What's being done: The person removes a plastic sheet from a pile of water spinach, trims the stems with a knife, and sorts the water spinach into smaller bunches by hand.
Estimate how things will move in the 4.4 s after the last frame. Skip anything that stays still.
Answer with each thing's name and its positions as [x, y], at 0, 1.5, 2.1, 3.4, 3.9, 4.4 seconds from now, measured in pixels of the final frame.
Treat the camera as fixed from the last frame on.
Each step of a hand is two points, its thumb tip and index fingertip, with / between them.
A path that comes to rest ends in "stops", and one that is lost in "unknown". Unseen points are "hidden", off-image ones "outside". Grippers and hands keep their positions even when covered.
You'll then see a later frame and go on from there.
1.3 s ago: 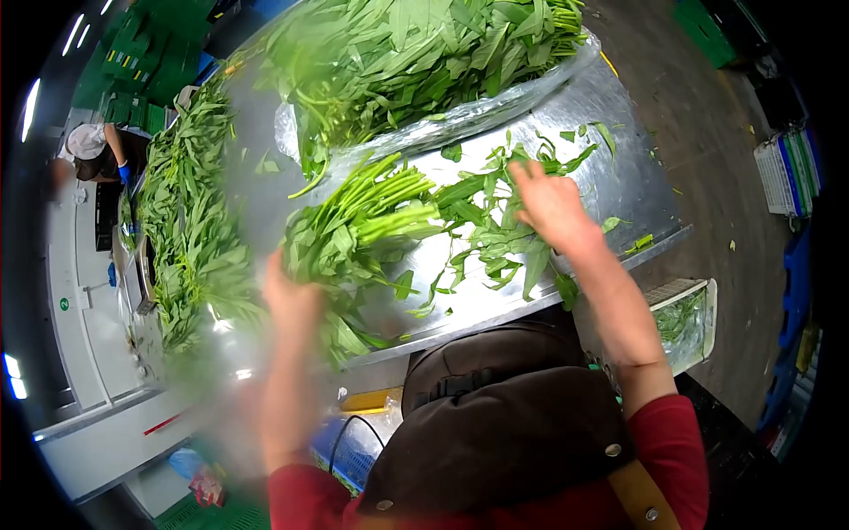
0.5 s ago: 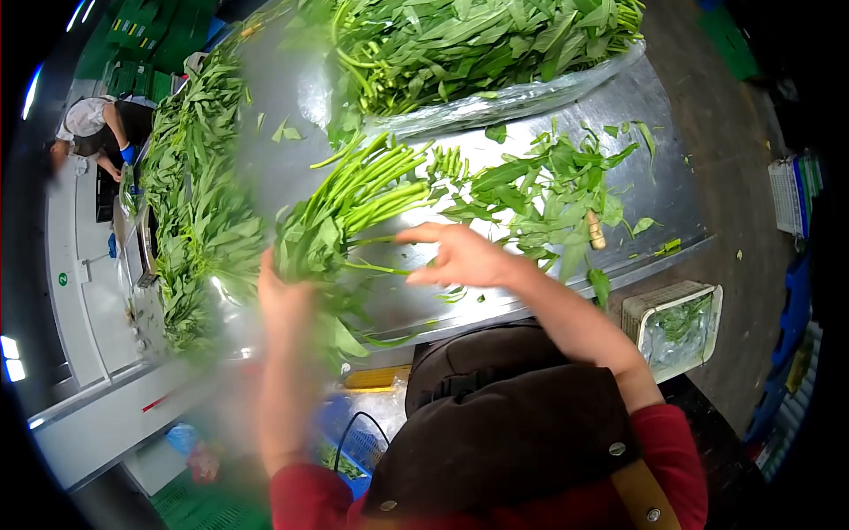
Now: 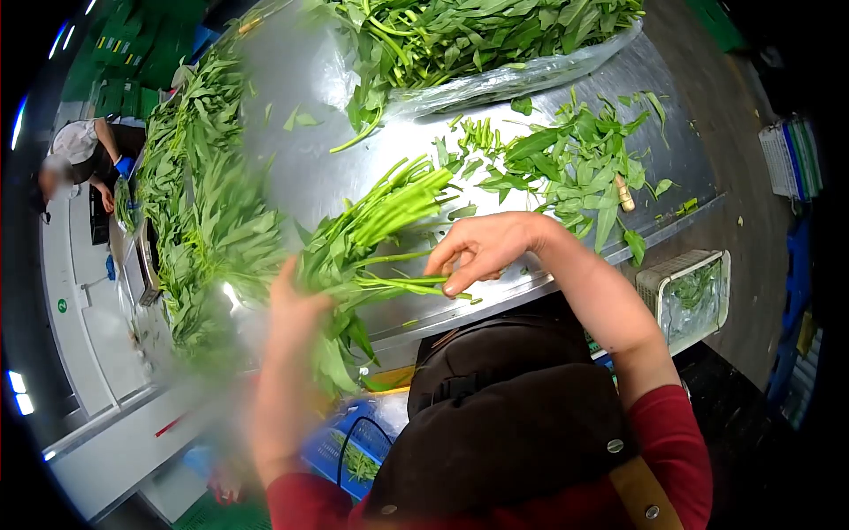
bunch of water spinach: [348, 254] [412, 290] [412, 282] [409, 293] [396, 296] [409, 309]
left hand: [333, 299]/[311, 255] [393, 349]/[395, 323] [394, 333]/[398, 311] [402, 344]/[405, 323] [393, 352]/[400, 333] [391, 365]/[393, 337]
right hand: [450, 294]/[445, 294] [547, 121]/[542, 90] [500, 194]/[496, 186] [492, 157]/[484, 164] [499, 181]/[481, 179] [489, 237]/[456, 240]

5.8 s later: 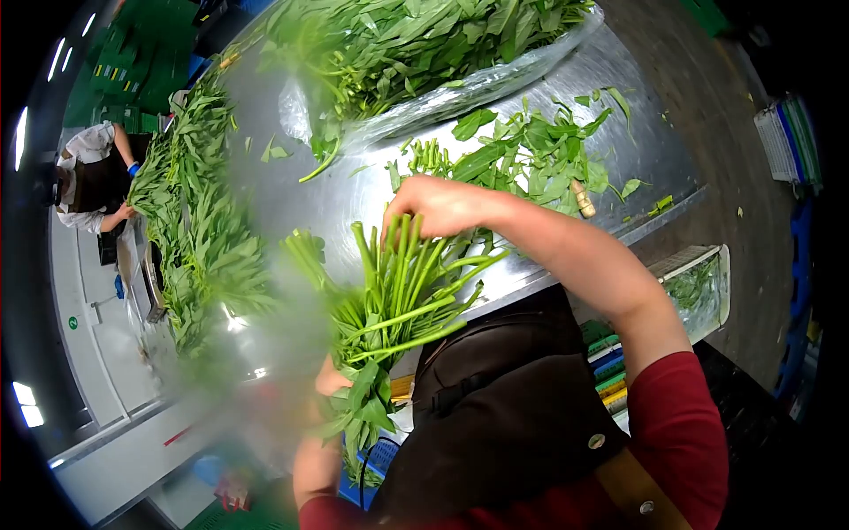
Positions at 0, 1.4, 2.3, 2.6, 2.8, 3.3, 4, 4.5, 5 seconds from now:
bunch of water spinach: [375, 318] [373, 315] [363, 312] [354, 311] [344, 314] [224, 332] [344, 273] [331, 283] [331, 283]
left hand: [355, 372]/[355, 323] [367, 369]/[370, 315] [345, 370]/[349, 339] [340, 369]/[344, 340] [332, 371]/[335, 343] [259, 381]/[248, 359] [320, 319]/[295, 269] [302, 333]/[305, 327] [395, 330]/[393, 327]
right hand: [399, 237]/[392, 219] [386, 247]/[405, 252] [418, 170]/[422, 170] [405, 245]/[407, 231] [391, 242]/[394, 241] [344, 224]/[345, 222] [501, 224]/[502, 210] [391, 274]/[391, 270] [370, 292]/[373, 286]

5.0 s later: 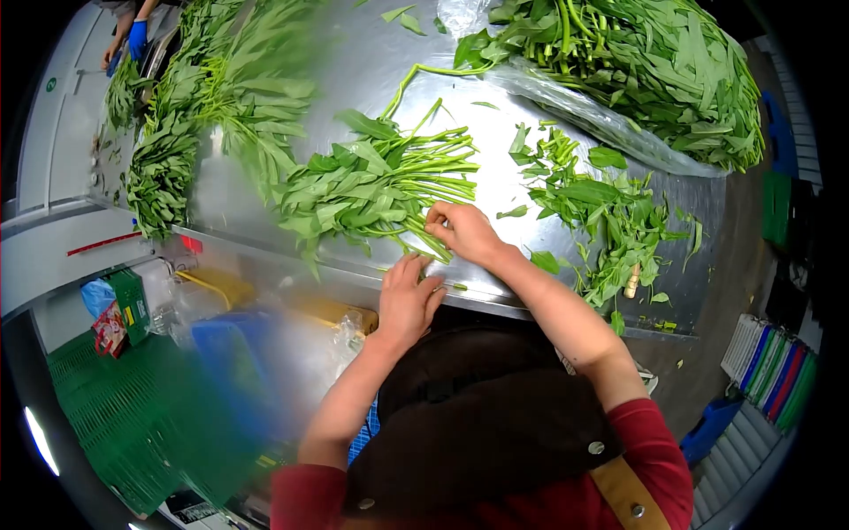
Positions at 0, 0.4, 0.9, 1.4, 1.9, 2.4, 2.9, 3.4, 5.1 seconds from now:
bunch of water spinach: [371, 188] [371, 188] [371, 188] [371, 188] [376, 196] [402, 188] [431, 201] [429, 193] [527, 170]
left hand: [435, 288]/[434, 283] [417, 249]/[415, 212] [460, 262]/[475, 211] [434, 270]/[416, 223] [417, 229]/[417, 218] [417, 249]/[420, 236] [438, 289]/[444, 269] [431, 298]/[435, 277] [493, 239]/[495, 248]
right hand: [429, 230]/[433, 225] [437, 224]/[437, 211] [495, 211]/[483, 213] [424, 95]/[408, 76] [425, 189]/[448, 197] [444, 271]/[458, 240] [462, 277]/[465, 253] [454, 276]/[453, 263] [523, 250]/[521, 238]

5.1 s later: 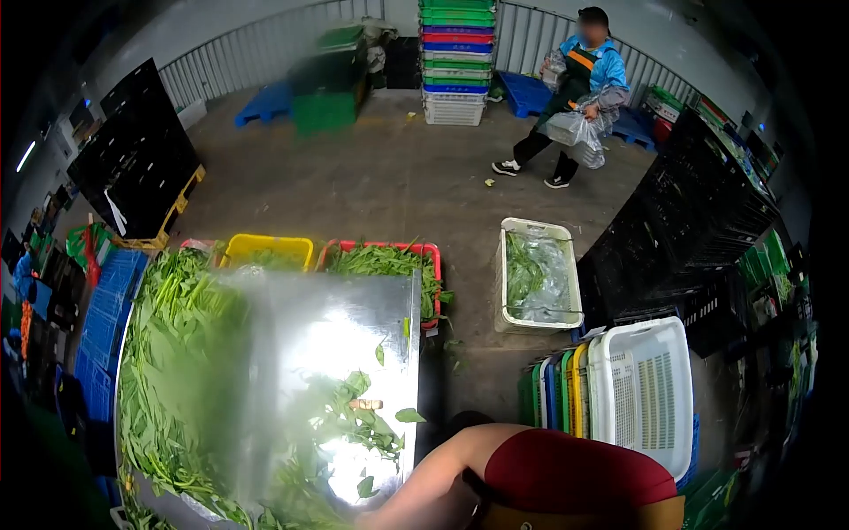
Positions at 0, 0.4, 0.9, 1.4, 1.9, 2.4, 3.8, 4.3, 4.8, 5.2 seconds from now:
bunch of water spinach: [299, 503] [297, 506] outside outside outside outside outside outside outside outside
left hand: outside/[354, 529] outside/[355, 527] outside outside outside outside outside outside outside outside
right hand: outside/[332, 529] outside outside outside outside [323, 323]/[328, 304] outside/[375, 522] outside outside outside

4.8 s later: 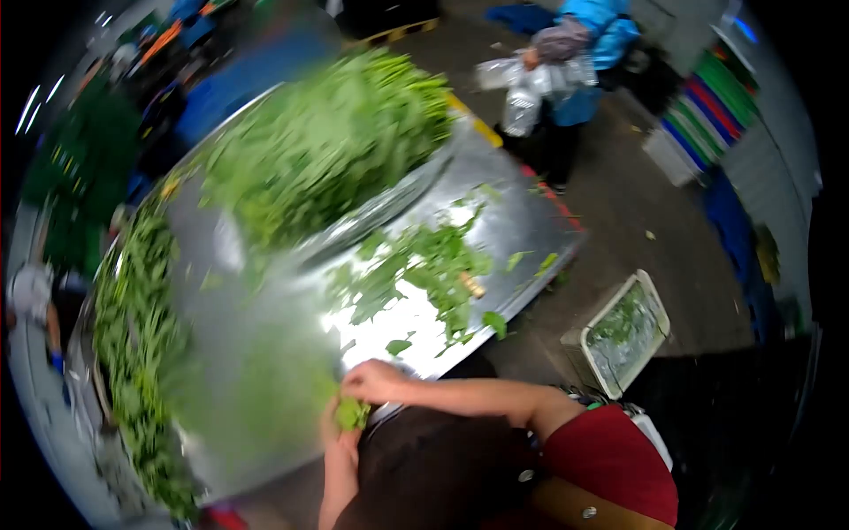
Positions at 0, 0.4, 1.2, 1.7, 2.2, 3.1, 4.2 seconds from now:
bunch of water spinach: [292, 397] [286, 375] [284, 374] [287, 374] [288, 370] [293, 378] [174, 385]
pile of leaf and stem trimmings: [427, 272] [427, 272] [427, 272] [427, 272] [427, 272] hidden [437, 249]
left hand: [333, 397]/[342, 390] [342, 399]/[350, 390] [324, 385]/[343, 380] [341, 389]/[347, 386] [335, 401]/[338, 387] [338, 415]/[344, 401] [255, 418]/[244, 411]
right hand: [346, 393]/[347, 393] [349, 391]/[358, 389] [348, 418]/[339, 406] [370, 431]/[362, 430] [349, 326]/[346, 337] [336, 402]/[338, 397] [407, 268]/[405, 261]

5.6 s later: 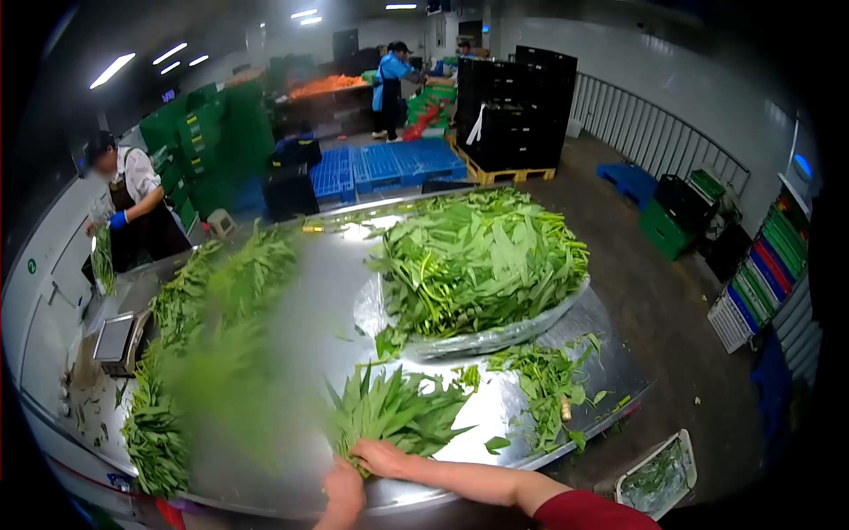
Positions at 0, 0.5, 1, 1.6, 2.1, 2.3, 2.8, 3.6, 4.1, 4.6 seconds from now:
bunch of water spinach: [385, 417] [386, 419] [388, 420] [378, 428] [360, 446] [349, 448] [272, 436] [238, 431] [250, 411] [250, 411]
left hand: [349, 475]/[332, 457] [350, 482]/[330, 448] [351, 481]/[345, 472] [342, 480]/[341, 471] [367, 502]/[374, 494] [351, 512]/[355, 505] [250, 474]/[246, 446] [198, 417]/[206, 418] [213, 388]/[219, 389] [196, 410]/[202, 417]
right hand: [358, 462]/[352, 455] [355, 460]/[355, 455] [355, 454]/[353, 457] [465, 385]/[455, 393] [380, 497]/[333, 473] [355, 494]/[312, 483] [262, 447]/[232, 406] [312, 422]/[312, 412] [333, 478]/[318, 471] [484, 410]/[482, 403]

